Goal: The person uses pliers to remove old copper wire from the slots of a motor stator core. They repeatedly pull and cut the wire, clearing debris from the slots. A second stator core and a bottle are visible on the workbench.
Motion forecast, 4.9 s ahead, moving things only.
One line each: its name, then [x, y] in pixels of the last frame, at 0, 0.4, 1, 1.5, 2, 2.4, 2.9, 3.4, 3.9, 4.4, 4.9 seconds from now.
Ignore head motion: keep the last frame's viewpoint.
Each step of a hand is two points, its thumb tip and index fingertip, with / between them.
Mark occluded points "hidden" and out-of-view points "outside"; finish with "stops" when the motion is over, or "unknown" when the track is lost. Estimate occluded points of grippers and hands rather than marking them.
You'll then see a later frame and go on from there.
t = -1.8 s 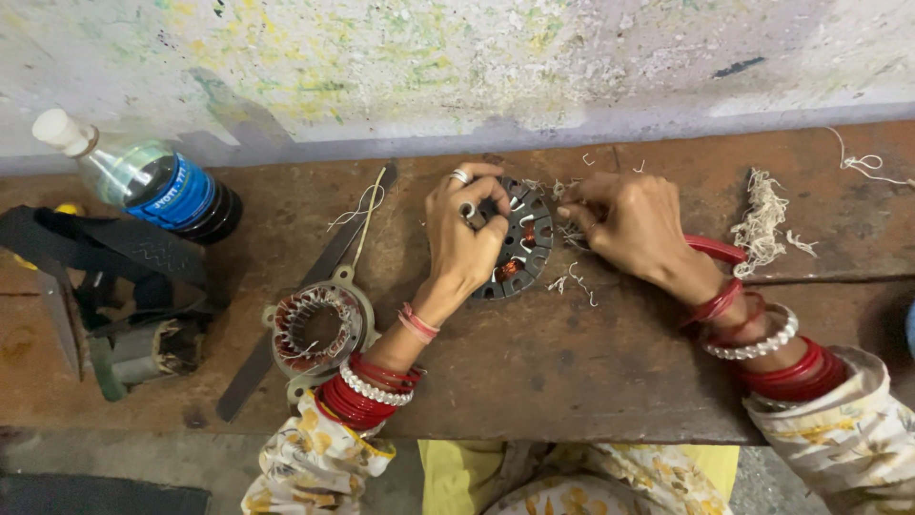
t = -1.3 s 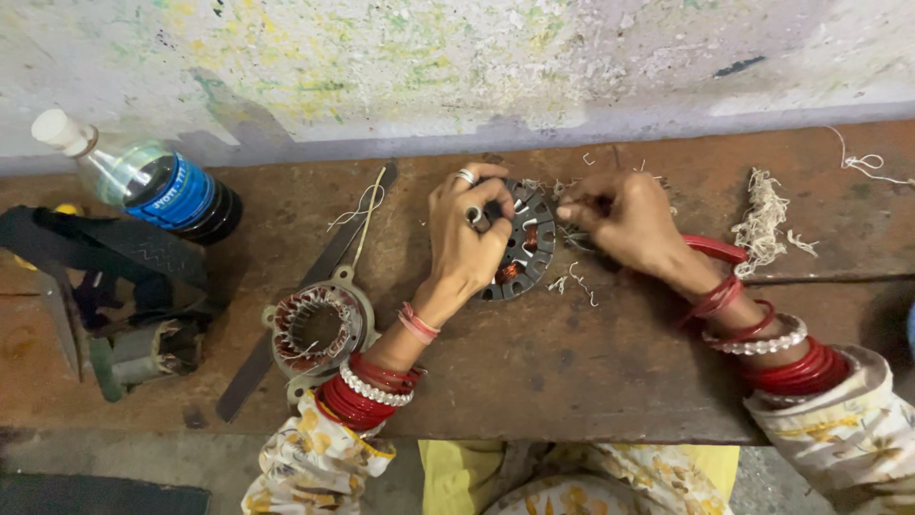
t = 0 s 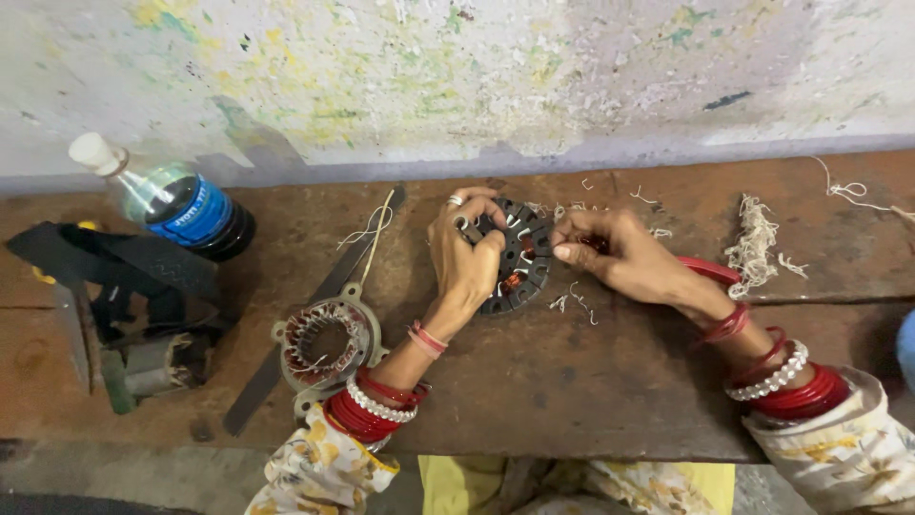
bunch of old copper wire: [596, 245] [590, 247] [593, 230] [591, 244] [597, 236] [589, 246] [595, 246] [591, 243] [588, 241] [603, 224] [602, 229]
right hand: [555, 253]/[555, 246] [568, 247]/[565, 232] [561, 245]/[555, 241] [568, 255]/[564, 241] [572, 234]/[582, 226] [561, 254]/[552, 263] [570, 260]/[570, 246] [565, 244]/[572, 235] [560, 241]/[566, 234] [566, 230]/[566, 220] [569, 231]/[562, 242]

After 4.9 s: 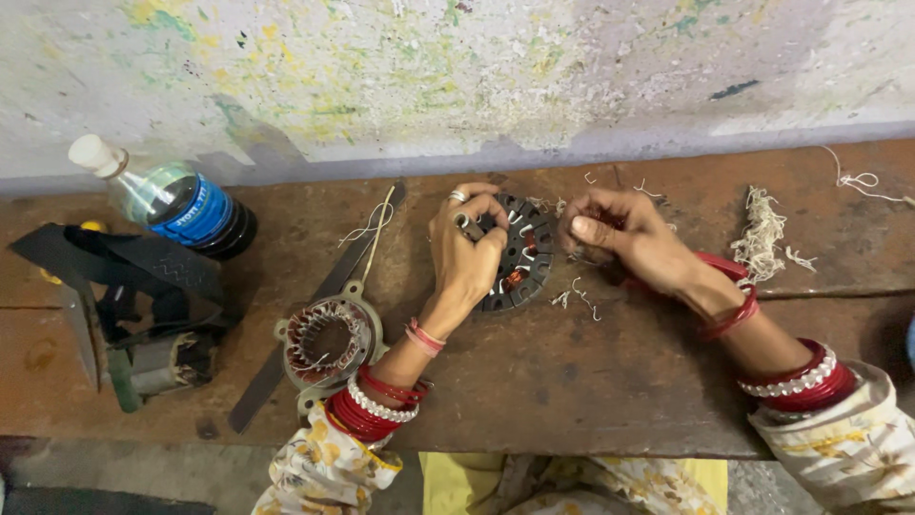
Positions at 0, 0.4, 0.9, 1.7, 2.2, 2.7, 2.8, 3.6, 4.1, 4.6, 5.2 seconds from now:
bunch of old copper wire: [606, 223] [603, 231] [619, 210] [604, 232] [605, 237] [605, 230] stops
right hand: [573, 225]/[566, 236] [579, 243]/[577, 222] [579, 219]/[583, 218] [566, 244]/[562, 243] [568, 248]/[575, 248] [582, 222]/[584, 217] [582, 222]/[586, 216] [570, 241]/[579, 241] [579, 221]/[602, 216] [560, 226]/[547, 214] [562, 246]/[564, 231]

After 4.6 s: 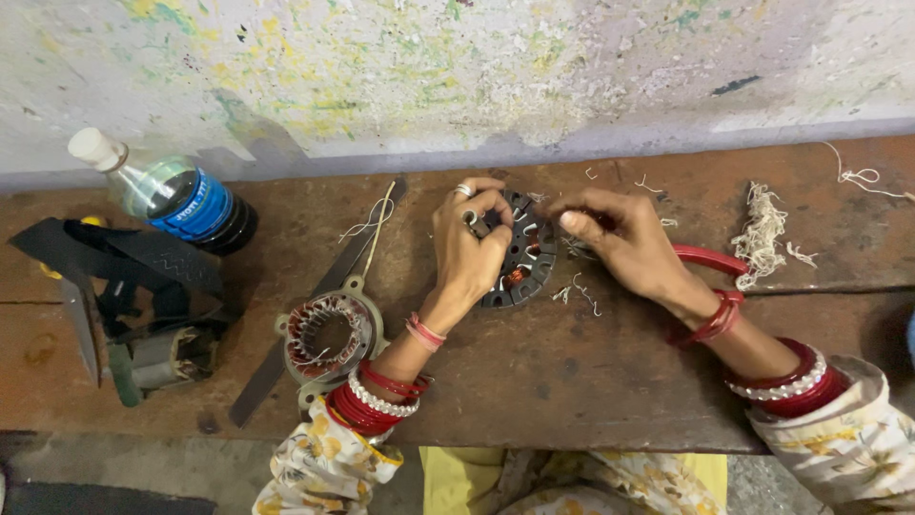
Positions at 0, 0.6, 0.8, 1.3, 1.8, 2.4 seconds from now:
bunch of old copper wire: [602, 222] [605, 221] [598, 240] [599, 244] [606, 219] hidden
right hand: [560, 221]/[547, 210] [563, 242]/[565, 227] [557, 275]/[554, 232] [570, 258]/[576, 244] [579, 220]/[600, 214] [571, 227]/[557, 240]

